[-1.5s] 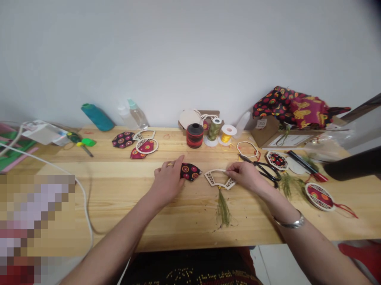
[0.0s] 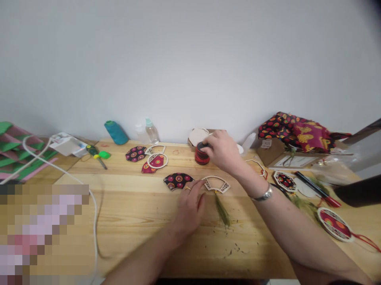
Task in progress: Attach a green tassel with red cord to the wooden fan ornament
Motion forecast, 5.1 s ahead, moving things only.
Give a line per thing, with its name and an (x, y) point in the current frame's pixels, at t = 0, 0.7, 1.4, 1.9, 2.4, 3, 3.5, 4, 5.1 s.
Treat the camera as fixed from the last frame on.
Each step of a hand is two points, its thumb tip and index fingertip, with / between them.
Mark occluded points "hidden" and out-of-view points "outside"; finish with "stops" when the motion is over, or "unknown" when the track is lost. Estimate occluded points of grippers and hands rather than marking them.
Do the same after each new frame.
thin red cord: hidden hidden (198, 141) (217, 105) (306, 89) (215, 185) (213, 191) (217, 184) (215, 146)
left hand: (202, 195)/(207, 181) (203, 195)/(210, 189) (203, 196)/(211, 190) (204, 197)/(211, 191) (205, 197)/(211, 190) (181, 215)/(195, 190) unknown
right hand: (203, 146)/(205, 147) (196, 132)/(197, 136) (194, 141)/(195, 142) (218, 93)/(219, 101) (315, 72)/(303, 101) (214, 184)/(216, 189) (210, 188)/(213, 193) (216, 182)/(218, 187) (216, 106)/(215, 108)

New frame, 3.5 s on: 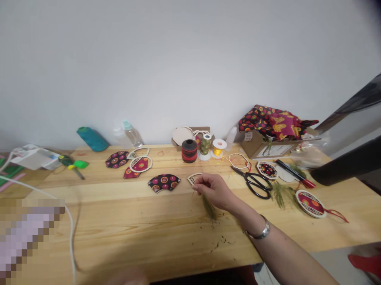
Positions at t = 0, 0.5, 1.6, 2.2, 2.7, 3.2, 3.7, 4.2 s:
thin red cord: (195, 188) (199, 181) (193, 144) (216, 108) (219, 198) (191, 185) (198, 176) (189, 172)
right hand: (193, 186)/(196, 191) (198, 179)/(201, 184) (191, 103)/(191, 106) outside unknown

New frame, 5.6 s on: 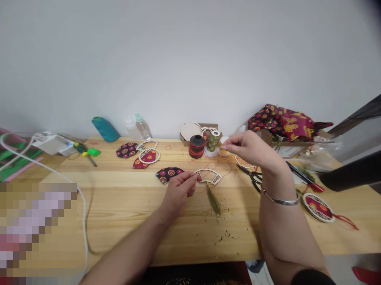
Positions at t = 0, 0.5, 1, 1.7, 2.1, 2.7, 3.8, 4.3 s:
thin red cord: (211, 160) (210, 163) (210, 163) (217, 158) (208, 162) (196, 164) (217, 163) (216, 163)
large black scissors: (254, 177) (254, 177) (254, 177) (254, 177) (254, 177) (254, 177) (259, 181) (268, 182)
left hand: (199, 175)/(201, 181) (200, 175)/(204, 179) (202, 176)/(205, 182) (203, 178)/(205, 178) (187, 170)/(188, 162) (197, 174)/(200, 174) (197, 172)/(199, 171) (196, 171)/(198, 171)
right hand: (222, 147)/(225, 154) (218, 135)/(221, 143) (209, 127)/(219, 137) (225, 118)/(233, 130) (201, 132)/(210, 142) (186, 146)/(196, 155) (270, 184)/(265, 178) (272, 187)/(270, 183)

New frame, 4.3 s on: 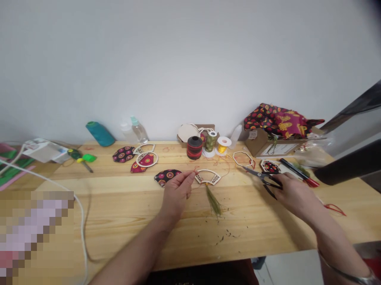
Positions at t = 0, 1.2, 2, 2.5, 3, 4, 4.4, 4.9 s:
round wooden ornament with red fabric and tassel: (311, 199) (265, 188) (263, 188) (263, 187) (294, 201) (310, 195) stops
thin red cord: (214, 164) (216, 163) (216, 163) (216, 163) (216, 163) (214, 165) (206, 169) (205, 180)
large black scissors: (266, 180) (271, 190) (239, 209) (239, 209) (239, 209) (245, 208) (234, 169) (224, 171)
left hand: (195, 172)/(197, 172) (196, 173)/(198, 173) (196, 173)/(197, 173) (196, 173)/(197, 172) (197, 174)/(198, 173) (197, 173)/(198, 173) (196, 176)/(199, 174) (203, 183)/(208, 176)
right hand: (270, 185)/(268, 181) (253, 182)/(259, 184) (254, 190)/(259, 171) (255, 186)/(257, 169) (292, 207)/(275, 194) (261, 219)/(246, 195) (235, 168)/(228, 176) (207, 180)/(213, 174)

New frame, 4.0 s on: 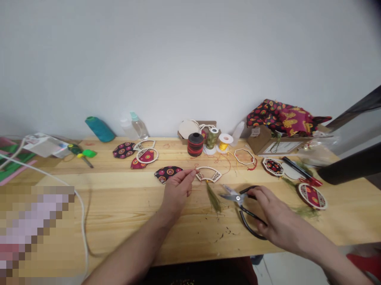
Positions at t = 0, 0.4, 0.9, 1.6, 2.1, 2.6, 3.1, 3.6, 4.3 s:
thin red cord: (214, 162) (207, 166) (206, 177) (208, 179) (211, 176) (209, 174) (204, 177) (206, 181) (208, 174)
large black scissors: (246, 206) (236, 167) (225, 168) (225, 172) (232, 164) (233, 163) (225, 170) (223, 172) (227, 167)
left hand: (197, 171)/(198, 170) (196, 173)/(199, 171) (203, 180)/(209, 173) (207, 183)/(213, 179) (208, 185)/(208, 184) (200, 181)/(203, 185) (198, 173)/(198, 170) (209, 184)/(210, 176) (203, 177)/(205, 177)
right hand: (261, 217)/(246, 193) (236, 165)/(229, 174) (208, 178)/(214, 171) (206, 180)/(213, 172) (212, 172)/(220, 163) (213, 169)/(221, 163) (207, 177)/(216, 169) (206, 180)/(214, 170) (209, 174)/(217, 169)

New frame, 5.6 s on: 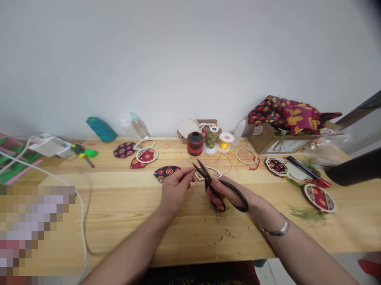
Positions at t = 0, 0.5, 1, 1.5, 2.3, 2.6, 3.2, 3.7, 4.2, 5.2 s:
thin red cord: (201, 172) (200, 173) (202, 176) (205, 179) (211, 177) (215, 168) (213, 180) (201, 181) (197, 183) (197, 190)
large black scissors: (217, 188) (217, 188) (219, 175) (225, 170) (235, 163) (252, 153) (235, 165) (218, 193) (206, 209) (204, 222)
left hand: (196, 171)/(196, 170) (194, 171)/(195, 170) (196, 172)/(197, 172) (204, 181)/(207, 182) (205, 182)/(207, 182) (199, 177)/(202, 178) (213, 185)/(220, 191) (203, 177)/(203, 179) (199, 173)/(199, 174) (200, 174)/(199, 174)
right hand: (211, 178)/(210, 201) (206, 182)/(219, 200) (205, 181)/(218, 186) (205, 179)/(218, 178) (213, 172)/(224, 170) (228, 159)/(239, 159) (214, 172)/(223, 174) (205, 190)/(211, 194) (210, 208)/(210, 212) (209, 223)/(211, 224)

